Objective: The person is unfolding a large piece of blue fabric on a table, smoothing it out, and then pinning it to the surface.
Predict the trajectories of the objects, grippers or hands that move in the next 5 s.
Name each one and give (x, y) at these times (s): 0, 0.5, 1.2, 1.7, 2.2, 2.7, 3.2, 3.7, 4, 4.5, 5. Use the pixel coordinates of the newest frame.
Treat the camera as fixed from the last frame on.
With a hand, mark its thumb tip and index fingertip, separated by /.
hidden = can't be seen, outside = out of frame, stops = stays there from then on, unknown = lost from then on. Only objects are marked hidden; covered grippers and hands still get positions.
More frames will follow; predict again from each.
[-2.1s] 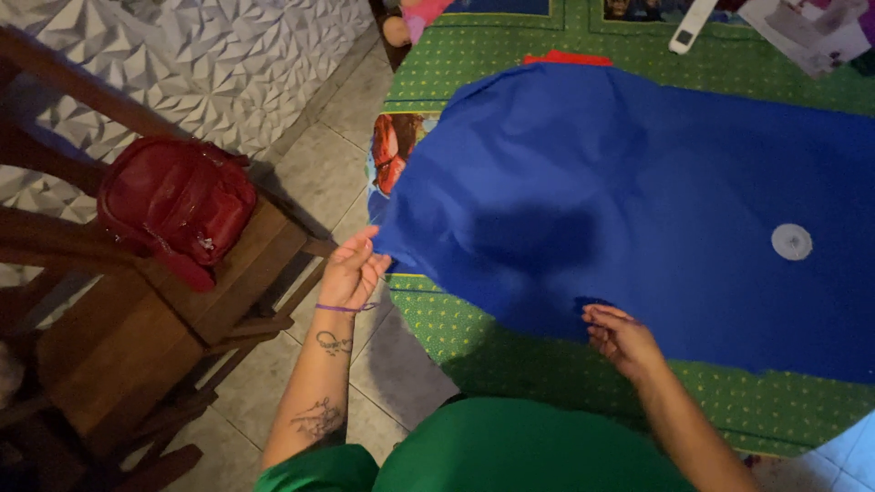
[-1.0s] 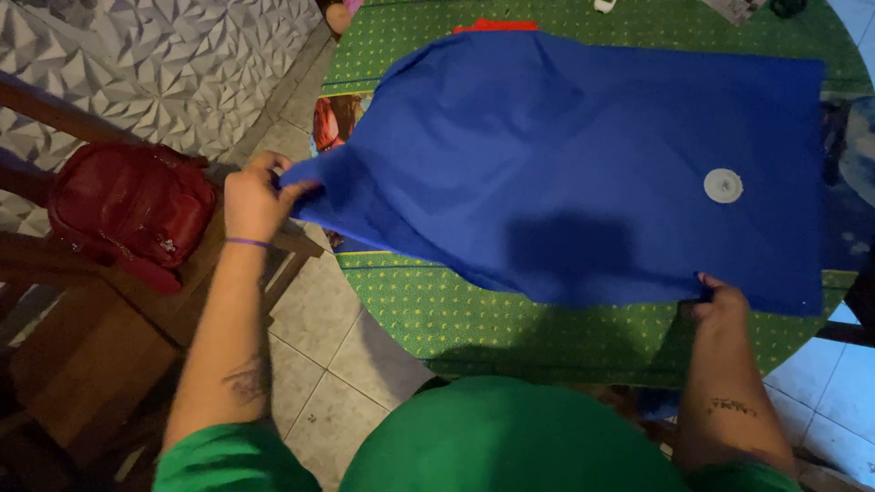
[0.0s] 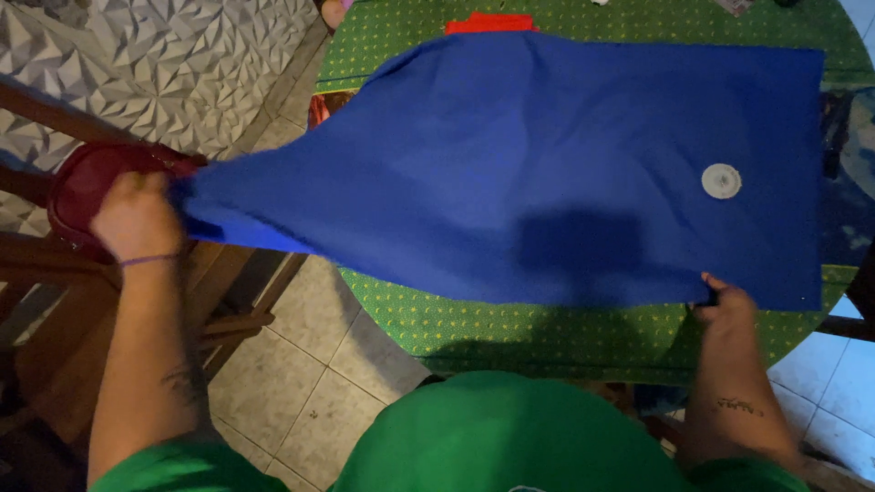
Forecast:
large blue fabric: (547, 171) (543, 177) (558, 180) (573, 177) (567, 181) (573, 185) stops
left hand: (160, 191)/(160, 191) (153, 306)/(160, 312) (533, 350)/(541, 296) (525, 337)/(516, 290) (532, 294)/(531, 304) (573, 297)/(559, 314) (569, 301)/(554, 316) stops
right hand: (699, 269)/(711, 278) (694, 284)/(701, 286) (681, 301)/(679, 284) (656, 327)/(655, 331) (613, 303)/(609, 302) (611, 296)/(606, 294) (586, 293)/(581, 292) (573, 292)/(570, 293) stops

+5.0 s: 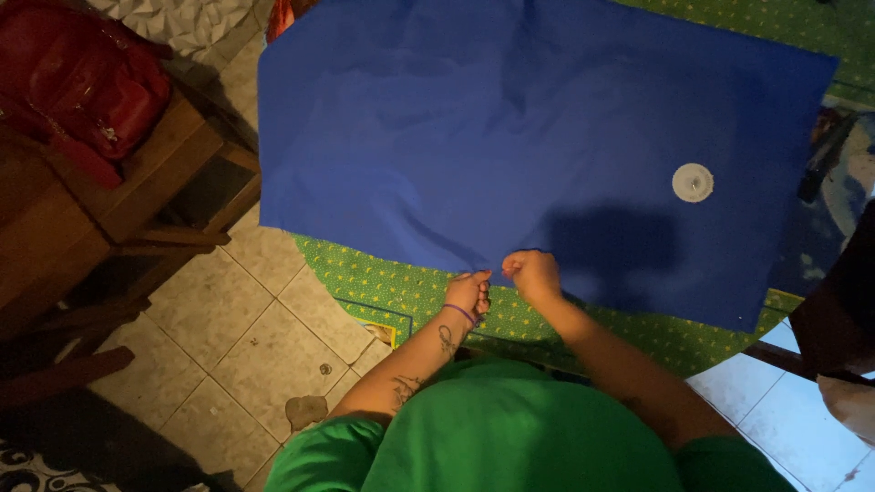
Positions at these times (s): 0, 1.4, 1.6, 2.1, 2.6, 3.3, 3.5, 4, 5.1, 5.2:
large blue fabric: (530, 153) (521, 147) (517, 143) (514, 141) (524, 144) (529, 150) (529, 151) (523, 155) (509, 142) (509, 143)
round white pin holder: (692, 183) (692, 183) (692, 183) (692, 183) (693, 179) (683, 186) (686, 188) (680, 199) (660, 202) (658, 205)
left hand: (493, 273)/(482, 282) (439, 246)/(431, 266) (414, 240)/(410, 258) (388, 238)/(378, 258) (376, 241)/(368, 257) (368, 232)/(363, 250) (365, 234)/(368, 239) (367, 233)/(357, 255) (368, 232)/(364, 235) (367, 232)/(363, 235)
right hand: (508, 269)/(502, 268) (577, 248)/(580, 242) (635, 240)/(639, 233) (693, 202)/(703, 199) (693, 199)/(690, 212) (679, 212)/(686, 198) (682, 214)/(683, 218) (678, 220)/(682, 218) (648, 231)/(654, 217) (646, 234)/(653, 221)

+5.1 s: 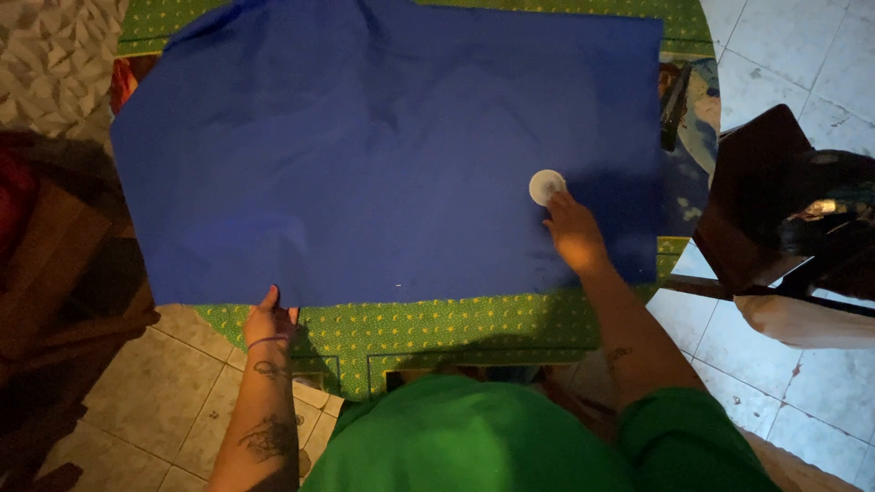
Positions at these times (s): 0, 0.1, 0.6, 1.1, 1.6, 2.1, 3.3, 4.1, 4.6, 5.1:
large blue fabric: (396, 161) (397, 163) (400, 160) (403, 160) (403, 159) (411, 167) (376, 179) (374, 176) (385, 180) (399, 171)
left hand: (276, 285)/(274, 289) (276, 285)/(273, 289) (281, 286)/(277, 292) (279, 288)/(277, 295) (280, 282)/(288, 291) (279, 285)/(280, 296) (296, 287)/(289, 296) (298, 288)/(296, 292) (284, 292)/(276, 299) (224, 277)/(232, 298)
right hand: (542, 217)/(545, 202) (542, 220)/(546, 206) (545, 227)/(541, 217) (547, 233)/(551, 234) (542, 236)/(552, 235) (443, 252)/(446, 254) (306, 290)/(305, 288) (300, 287)/(299, 285) (321, 289)/(324, 275) (598, 287)/(602, 276)

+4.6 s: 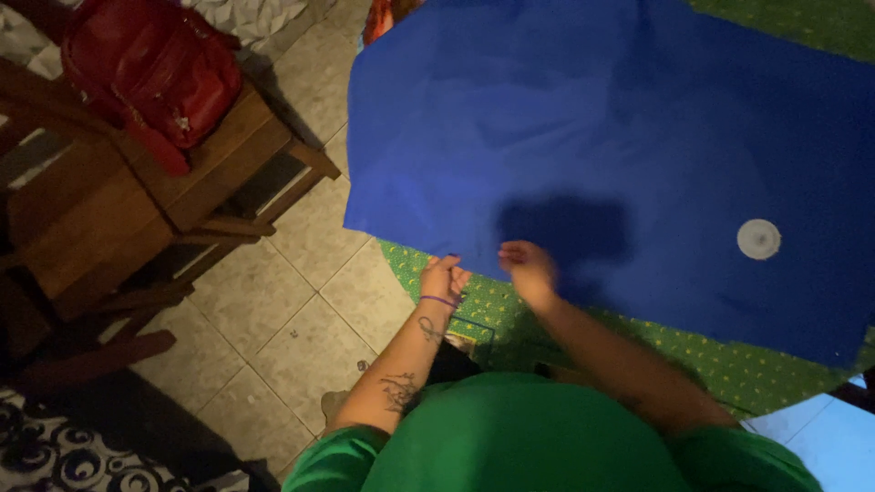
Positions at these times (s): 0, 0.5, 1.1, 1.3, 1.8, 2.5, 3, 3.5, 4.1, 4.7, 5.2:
large blue fabric: (608, 175) (612, 169) (605, 178) (604, 177) (610, 175) (604, 174) (609, 176) (600, 176) (606, 172) (613, 166) (669, 184)
left hand: (462, 251)/(451, 255) (409, 219)/(409, 240) (389, 221)/(386, 228) (390, 221)/(390, 226) (385, 217)/(388, 232) (391, 218)/(396, 229) (394, 214)/(397, 233) (390, 224)/(392, 251) (412, 259)/(401, 254) (535, 250)/(519, 238) (811, 427)/(846, 380)
right hand: (498, 259)/(502, 246) (783, 350)/(794, 341) (816, 345)/(832, 380) (814, 347)/(829, 381) (838, 357)/(855, 361) (835, 350)/(842, 351) (869, 357)/outside (870, 363)/outside (854, 356)/(858, 361) (844, 350)/(853, 346) (850, 362)/(842, 362)

